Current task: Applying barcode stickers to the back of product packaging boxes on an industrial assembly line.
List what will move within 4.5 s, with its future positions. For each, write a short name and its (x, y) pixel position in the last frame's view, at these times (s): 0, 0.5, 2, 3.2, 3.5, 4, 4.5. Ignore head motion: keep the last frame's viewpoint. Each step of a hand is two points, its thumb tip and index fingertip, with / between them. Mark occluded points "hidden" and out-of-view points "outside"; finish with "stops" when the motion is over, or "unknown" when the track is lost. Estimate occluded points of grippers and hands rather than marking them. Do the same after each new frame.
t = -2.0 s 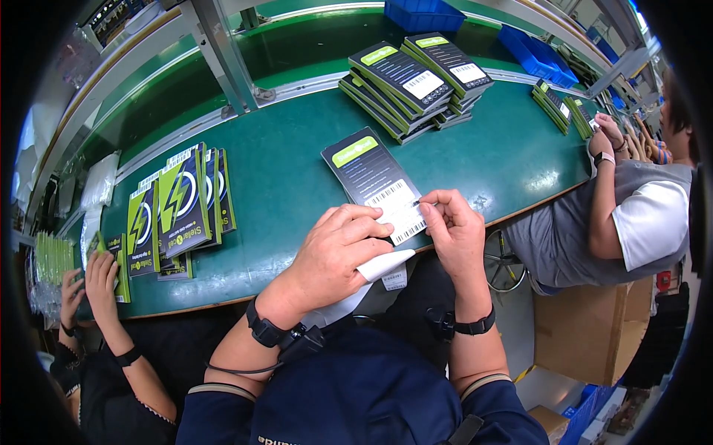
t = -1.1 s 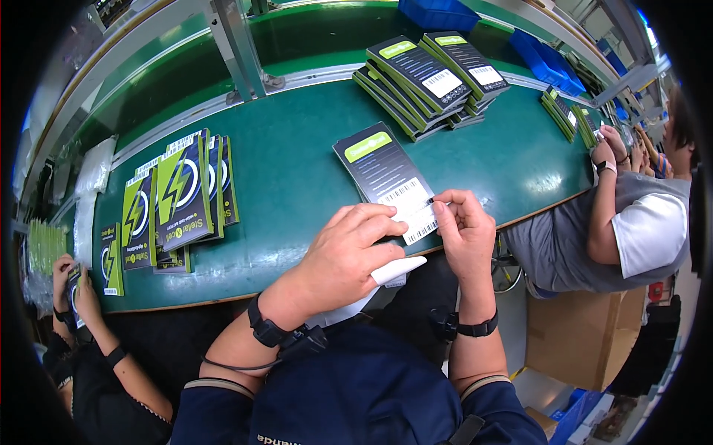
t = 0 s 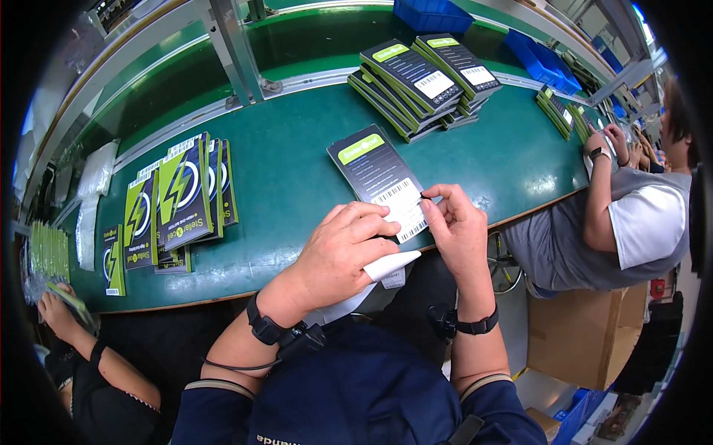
right hand: (423, 203)/(429, 195) (422, 201)/(428, 193) (422, 202)/(425, 186) (422, 217)/(425, 200) (433, 214)/(437, 192) (414, 243)/(412, 222) (412, 242)/(413, 229)

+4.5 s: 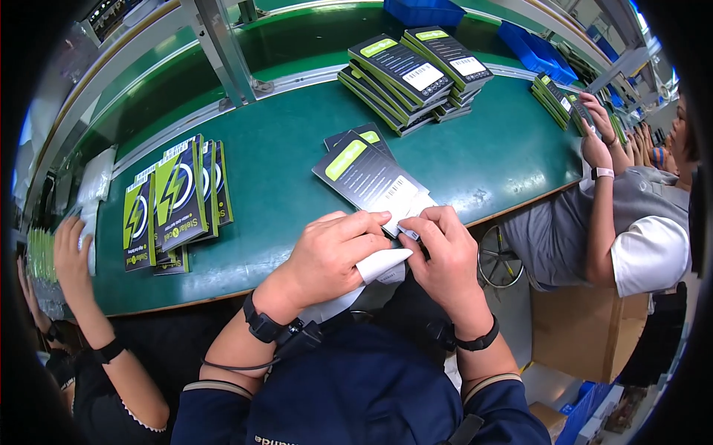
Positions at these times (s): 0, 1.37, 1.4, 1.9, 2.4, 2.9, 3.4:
right hand: (406, 237)/(407, 224) (404, 253)/(404, 222) (404, 255)/(403, 220) (402, 257)/(405, 210) (407, 254)/(397, 218) (402, 251)/(397, 217) (404, 253)/(392, 220)

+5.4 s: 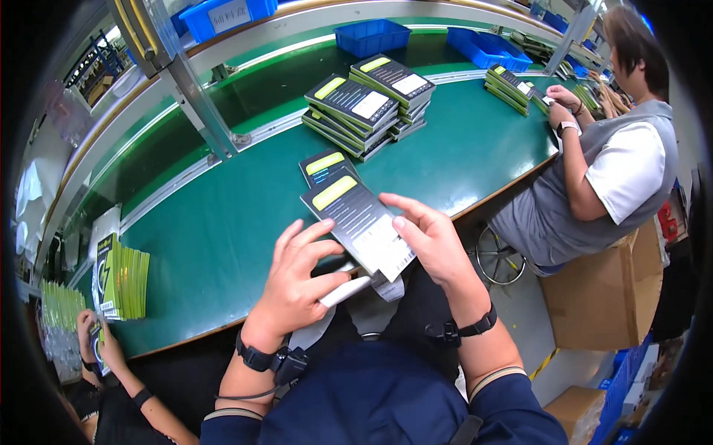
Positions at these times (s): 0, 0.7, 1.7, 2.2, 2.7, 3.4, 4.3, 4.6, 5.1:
black and green product box: (358, 222) (381, 283) (353, 262) (225, 215) (222, 224) stops
black and green product box: (339, 186) (339, 186) (339, 186) (339, 186) (328, 224) stops
white barcode sticker backing strip: (348, 291) (364, 331) (338, 318) (260, 272) (312, 282) (343, 294) (334, 308) (333, 307) (330, 316)
white barcode sticker: (396, 261) (398, 235) (358, 234) hidden hidden hidden hidden hidden hidden
left hand: (345, 286)/(346, 281) (375, 327)/(380, 309) (343, 303)/(342, 289) (221, 235)/(221, 226) (305, 271)/(299, 268) (327, 292)/(317, 295) (328, 304)/(319, 303) (329, 303)/(319, 302) (334, 310)/(321, 307)
right hand: (391, 221)/(381, 195) (396, 273)/(383, 229) (364, 278)/(345, 247) (357, 239)/(356, 194) (355, 272)/(344, 237) (369, 264)/(372, 258) (370, 266)/(375, 262) (375, 259)/(378, 255) (375, 255)/(376, 253)

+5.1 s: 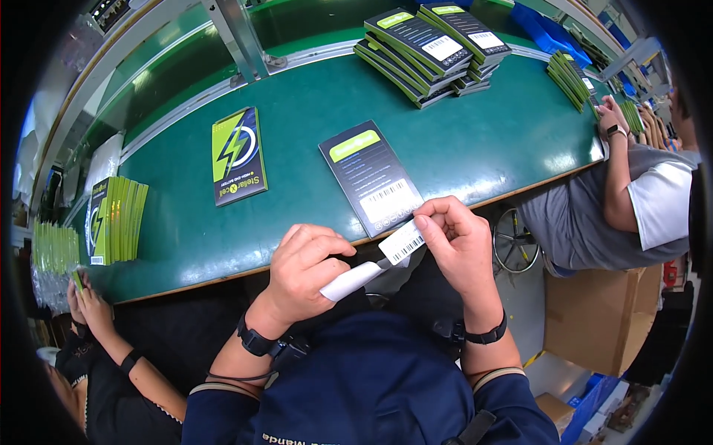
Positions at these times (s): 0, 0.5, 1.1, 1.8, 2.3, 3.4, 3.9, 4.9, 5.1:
white barcode sticker backing strip: (352, 280) (361, 281) (362, 279) (363, 280) (367, 283) stops

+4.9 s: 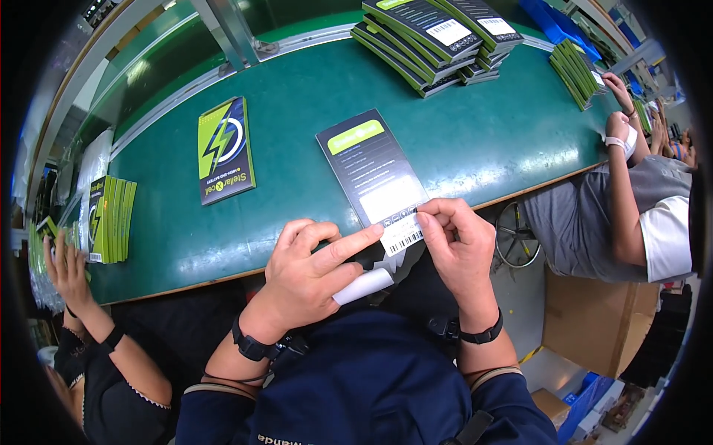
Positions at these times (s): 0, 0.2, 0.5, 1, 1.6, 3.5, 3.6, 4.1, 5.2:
black and green product box: (371, 169) (371, 169) (371, 169) (371, 169) (371, 169) (365, 190) (360, 206) (383, 285) (216, 151)
white barcode sticker backing strip: (365, 285) (366, 284) (364, 285) (365, 283) (367, 279) (358, 296) (355, 311) (360, 327) (267, 232)
white barcode sticker: (401, 234) (403, 236) (399, 237) (399, 238) (399, 233) (391, 254) (395, 267) (401, 250) (203, 121)
left hand: (362, 278)/(345, 275) (360, 279)/(348, 272) (362, 278)/(346, 275) (367, 278)/(349, 271) (362, 272)/(352, 264) (354, 292)/(348, 283) (351, 304)/(350, 295) (371, 320)/(375, 307) (212, 187)/(218, 185)
right hand: (419, 214)/(424, 211) (420, 218)/(424, 215) (419, 218)/(423, 213) (417, 218)/(421, 213) (418, 214)/(421, 209) (406, 227)/(415, 204) (408, 230)/(411, 209) (429, 330)/(422, 262) (459, 179)/(464, 145)

